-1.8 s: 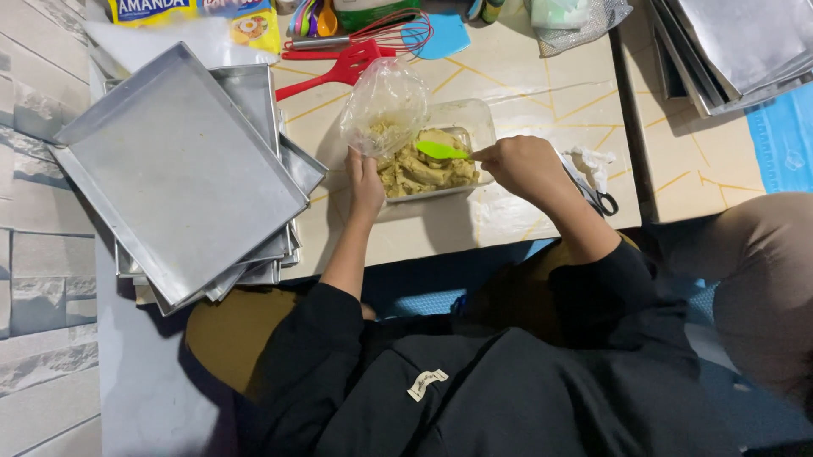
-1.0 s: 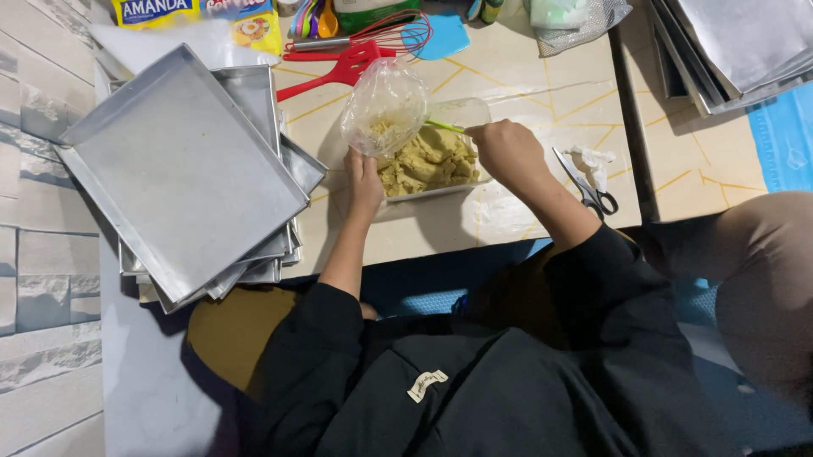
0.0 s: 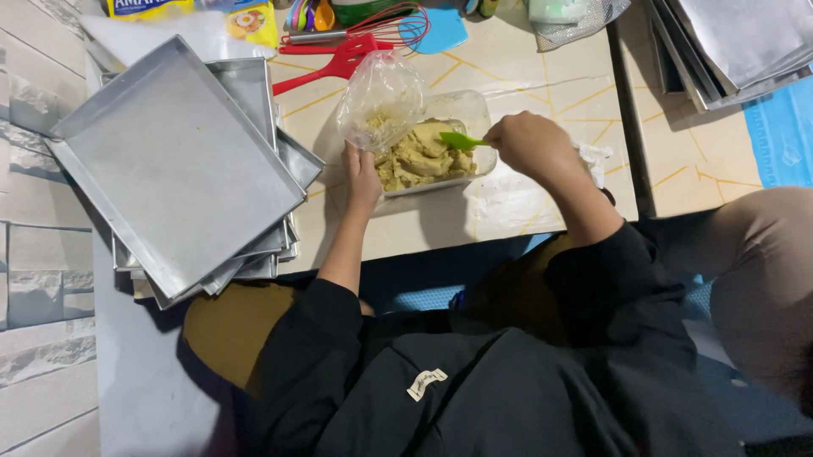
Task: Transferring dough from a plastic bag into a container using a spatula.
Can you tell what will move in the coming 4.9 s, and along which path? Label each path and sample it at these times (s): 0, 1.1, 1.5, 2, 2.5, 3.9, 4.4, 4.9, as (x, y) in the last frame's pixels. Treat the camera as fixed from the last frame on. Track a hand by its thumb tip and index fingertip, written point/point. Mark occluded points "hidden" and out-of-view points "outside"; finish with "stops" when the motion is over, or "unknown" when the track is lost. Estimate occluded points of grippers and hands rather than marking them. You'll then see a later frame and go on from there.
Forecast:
green silicone spatula: (480, 142) (414, 162) (446, 144) (462, 135) (474, 128) (505, 139) (565, 140) (565, 140)
clear plastic bag: (380, 103) (383, 101) (385, 102) (385, 103) (382, 101) (392, 96) (448, 77) (439, 111)
left hand: (371, 163)/(354, 128) (370, 161)/(361, 128) (368, 164)/(368, 130) (365, 163)/(372, 135) (364, 159)/(372, 135) (373, 110)/(372, 112) (394, 90)/(393, 85) (371, 110)/(378, 107)
right hand: (497, 145)/(493, 146) (443, 171)/(440, 172) (473, 153)/(466, 158) (489, 144)/(481, 142) (490, 132)/(491, 130) (487, 124)/(480, 116) (454, 123)/(449, 98) (467, 119)/(461, 111)

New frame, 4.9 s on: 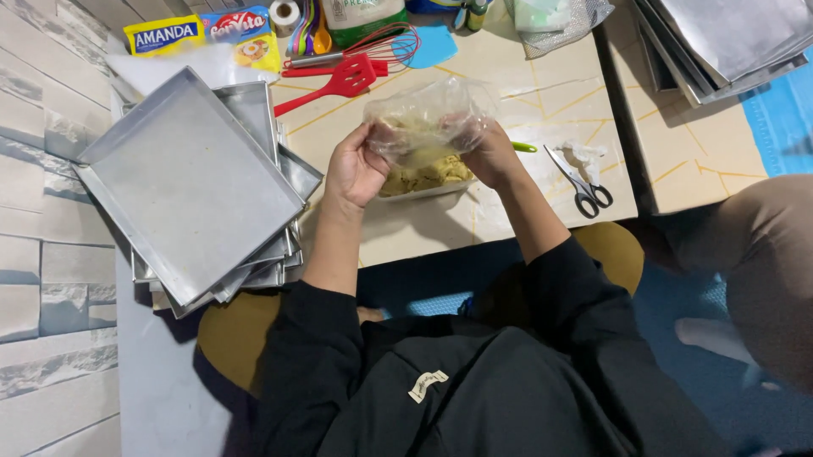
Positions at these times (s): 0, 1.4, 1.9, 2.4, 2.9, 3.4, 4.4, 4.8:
clear plastic bag: (429, 123) (432, 127) (427, 138) (426, 150) (420, 175) (414, 187) (432, 170) (423, 163)
left hand: (366, 125)/(372, 123) (378, 138)/(381, 139) (391, 137)/(388, 133) (377, 143)/(391, 139) (394, 161)/(397, 154) (395, 170)/(400, 167) (382, 156)/(395, 151) (379, 165)/(396, 161)
right hand: (456, 129)/(450, 122) (454, 105)/(451, 117) (446, 139)/(452, 133) (450, 149)/(443, 150) (426, 171)/(423, 166) (414, 182)/(414, 170) (445, 153)/(443, 159) (446, 136)/(442, 143)

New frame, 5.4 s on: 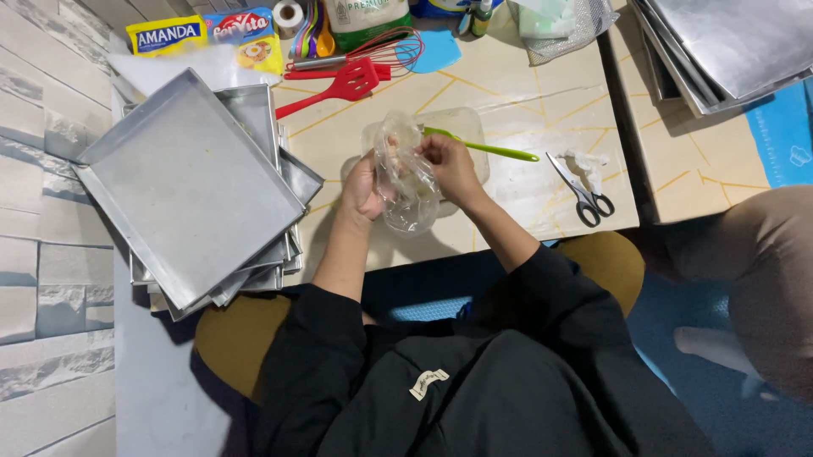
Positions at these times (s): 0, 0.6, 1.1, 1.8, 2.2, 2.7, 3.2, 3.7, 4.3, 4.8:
green silicone spatula: (480, 146) (480, 146) (480, 146) (480, 146) (480, 146) (480, 146) (480, 146) (480, 146) (480, 138) (448, 132)
clear plastic bag: (405, 174) (432, 175) (417, 144) (422, 163) (416, 169) (419, 152) (421, 187) (423, 197) (389, 137) (384, 118)
left hand: (385, 149)/(389, 141) (385, 177)/(392, 175) (368, 134)/(380, 138) (387, 169)/(393, 166) (391, 162)/(394, 155) (385, 160)/(387, 156) (375, 183)/(383, 173) (378, 195)/(388, 192) (348, 121)/(363, 118) (350, 117)/(361, 107)
right hand: (407, 166)/(412, 152) (446, 144)/(441, 142) (458, 133)/(449, 125) (433, 143)/(430, 145) (429, 146)/(422, 152) (442, 138)/(434, 142) (446, 157)/(440, 165) (443, 166)/(436, 177) (490, 151)/(489, 147) (469, 152)/(453, 146)

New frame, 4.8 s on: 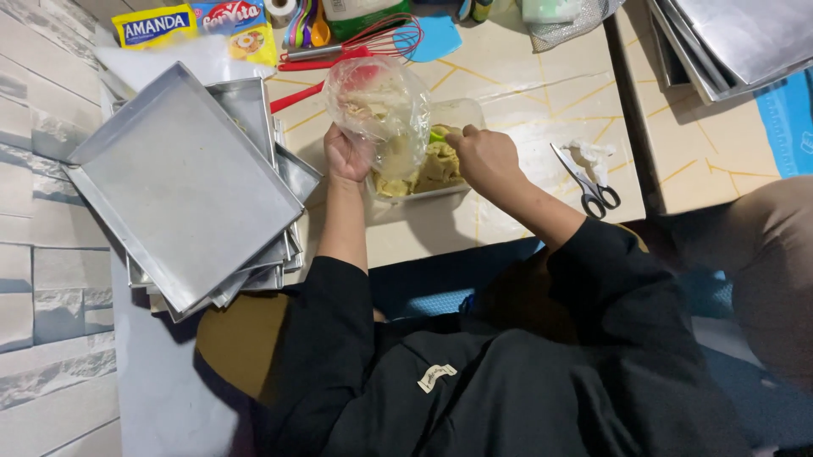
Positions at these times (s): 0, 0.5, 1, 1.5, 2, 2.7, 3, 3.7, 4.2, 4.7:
green silicone spatula: (446, 136) (422, 146) (426, 150) (418, 173) (420, 176) (429, 170) (429, 173) (413, 176) (421, 170) (431, 163)
clear plastic bag: (379, 112) (384, 108) (388, 109) (392, 110) (396, 105) (394, 106) (386, 106) (381, 111) stops
right hand: (466, 147)/(450, 141) (449, 156)/(446, 154) (439, 159)/(449, 153) (431, 175)/(438, 165) (437, 178)/(430, 170) (450, 171)/(440, 170) (453, 177)/(444, 172) (428, 179)/(424, 173) (439, 172)/(430, 169) (442, 159)/(436, 160)

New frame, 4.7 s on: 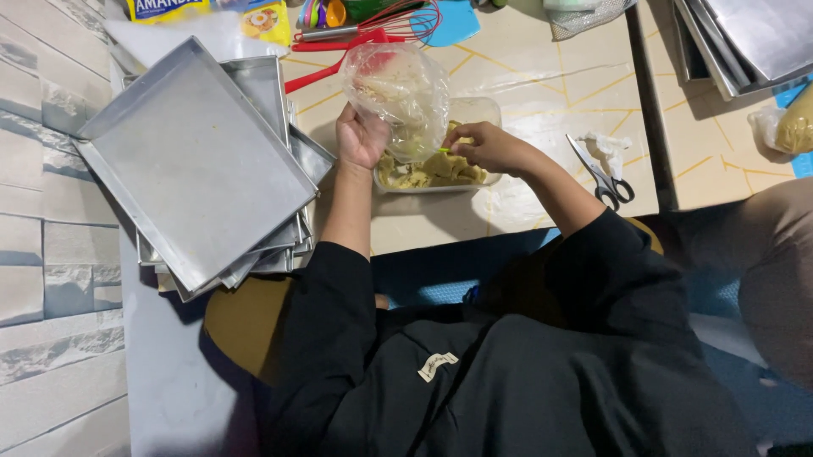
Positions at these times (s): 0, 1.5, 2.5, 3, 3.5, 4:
green silicone spatula: (451, 151) (424, 164) (433, 172) (417, 168) (459, 141) (439, 150)
clear plastic bag: (396, 98) (397, 95) (400, 99) (400, 96) (411, 105) (413, 114)
left hand: (358, 94)/(366, 79) (357, 93)/(366, 78) (358, 101)/(366, 91) (358, 100)/(366, 89) (363, 93)/(363, 85) (366, 108)/(376, 111)
right hand: (455, 147)/(448, 148) (445, 168)/(443, 163) (457, 173)/(450, 176) (436, 168)/(435, 173) (479, 145)/(481, 151) (450, 179)/(456, 158)

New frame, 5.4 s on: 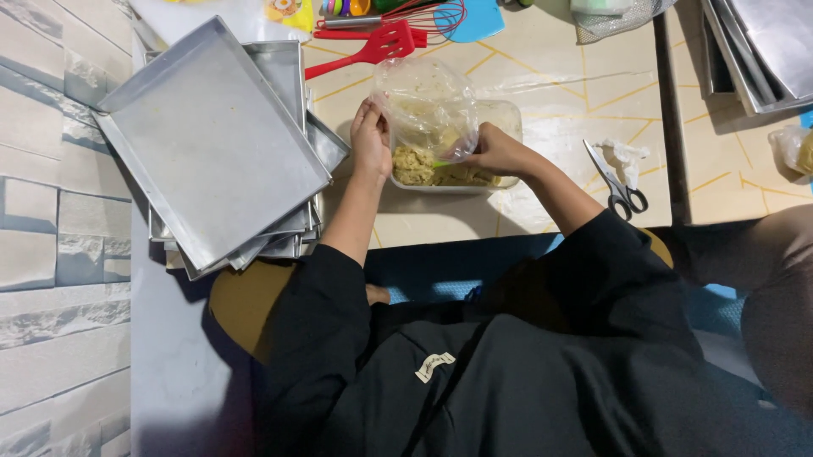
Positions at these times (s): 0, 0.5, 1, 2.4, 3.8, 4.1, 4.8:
green silicone spatula: (447, 163) (449, 160) (446, 158) (441, 158) (455, 133) (461, 151) (443, 160)
clear plastic bag: (424, 107) (429, 97) (429, 96) (428, 96) (417, 82) (422, 79) (430, 86)
left hand: (378, 97)/(379, 91) (383, 79)/(393, 77) (387, 73)/(396, 76) (386, 79)/(395, 75) (372, 78)/(379, 74) (381, 74)/(388, 76) (394, 127)/(377, 83)
right hand: (459, 164)/(453, 160) (462, 161)/(462, 166) (462, 159)/(455, 161) (454, 159)/(443, 156) (468, 134)/(462, 134) (481, 146)/(469, 147) (451, 162)/(446, 159)

